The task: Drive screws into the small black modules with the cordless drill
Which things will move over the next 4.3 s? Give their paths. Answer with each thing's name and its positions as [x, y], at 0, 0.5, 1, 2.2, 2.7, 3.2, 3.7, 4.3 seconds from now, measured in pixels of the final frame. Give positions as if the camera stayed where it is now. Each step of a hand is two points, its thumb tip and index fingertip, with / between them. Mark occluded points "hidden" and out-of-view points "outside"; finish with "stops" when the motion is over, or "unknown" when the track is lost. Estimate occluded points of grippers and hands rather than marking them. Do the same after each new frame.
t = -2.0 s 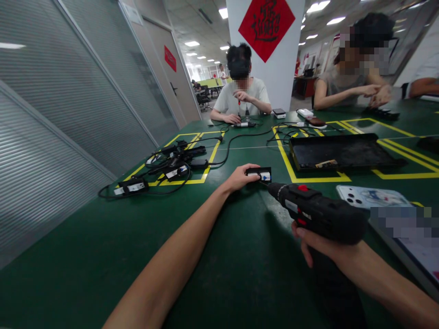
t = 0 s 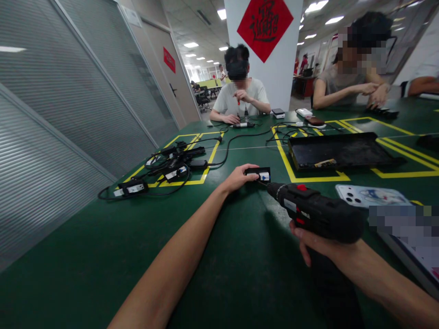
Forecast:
right hand: [292, 229]/[291, 226] [292, 228]/[291, 222] [298, 230]/[292, 230] [298, 229]/[288, 223] [297, 228]/[287, 217] stops

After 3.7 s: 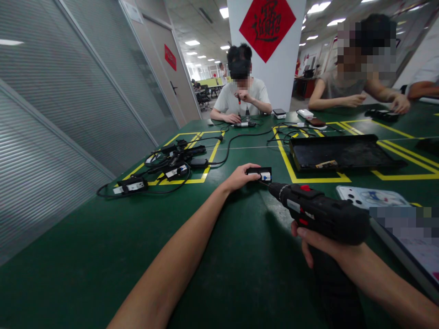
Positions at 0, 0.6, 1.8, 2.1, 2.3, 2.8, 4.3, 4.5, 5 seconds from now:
right hand: [300, 228]/[288, 221] [302, 230]/[289, 219] [299, 230]/[290, 225] [292, 228]/[291, 230] [293, 228]/[293, 231] [294, 227]/[293, 231] [299, 228]/[289, 223] [298, 230]/[289, 231] [299, 229]/[288, 220]

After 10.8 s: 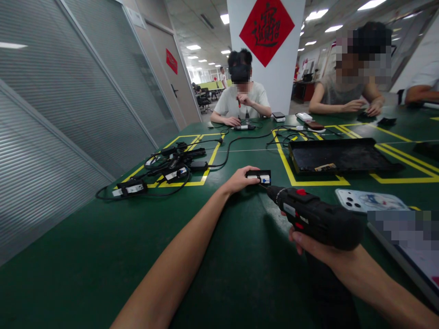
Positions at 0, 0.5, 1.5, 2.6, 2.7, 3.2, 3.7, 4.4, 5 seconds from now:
right hand: [297, 232]/[292, 218] [298, 232]/[297, 235] [295, 231]/[294, 210] [300, 232]/[293, 207] [301, 231]/[294, 206] [299, 230]/[292, 215] [301, 230]/[294, 224] [300, 229]/[301, 238] [302, 231]/[293, 215]

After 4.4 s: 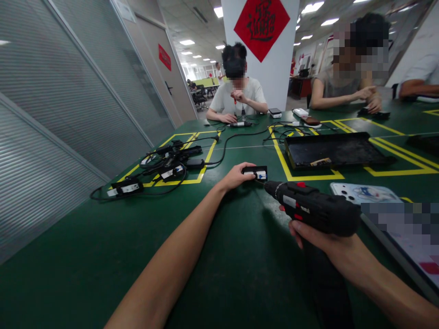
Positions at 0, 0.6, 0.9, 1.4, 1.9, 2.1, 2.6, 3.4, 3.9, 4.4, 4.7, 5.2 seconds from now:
right hand: [295, 222]/[296, 231] [297, 224]/[289, 209] [297, 224]/[288, 207] [297, 225]/[290, 220] [296, 224]/[289, 219] [297, 224]/[291, 223] [295, 223]/[293, 228] [295, 222]/[291, 224] [294, 221]/[290, 220] [294, 221]/[293, 227] [294, 222]/[290, 219] [295, 221]/[290, 220]

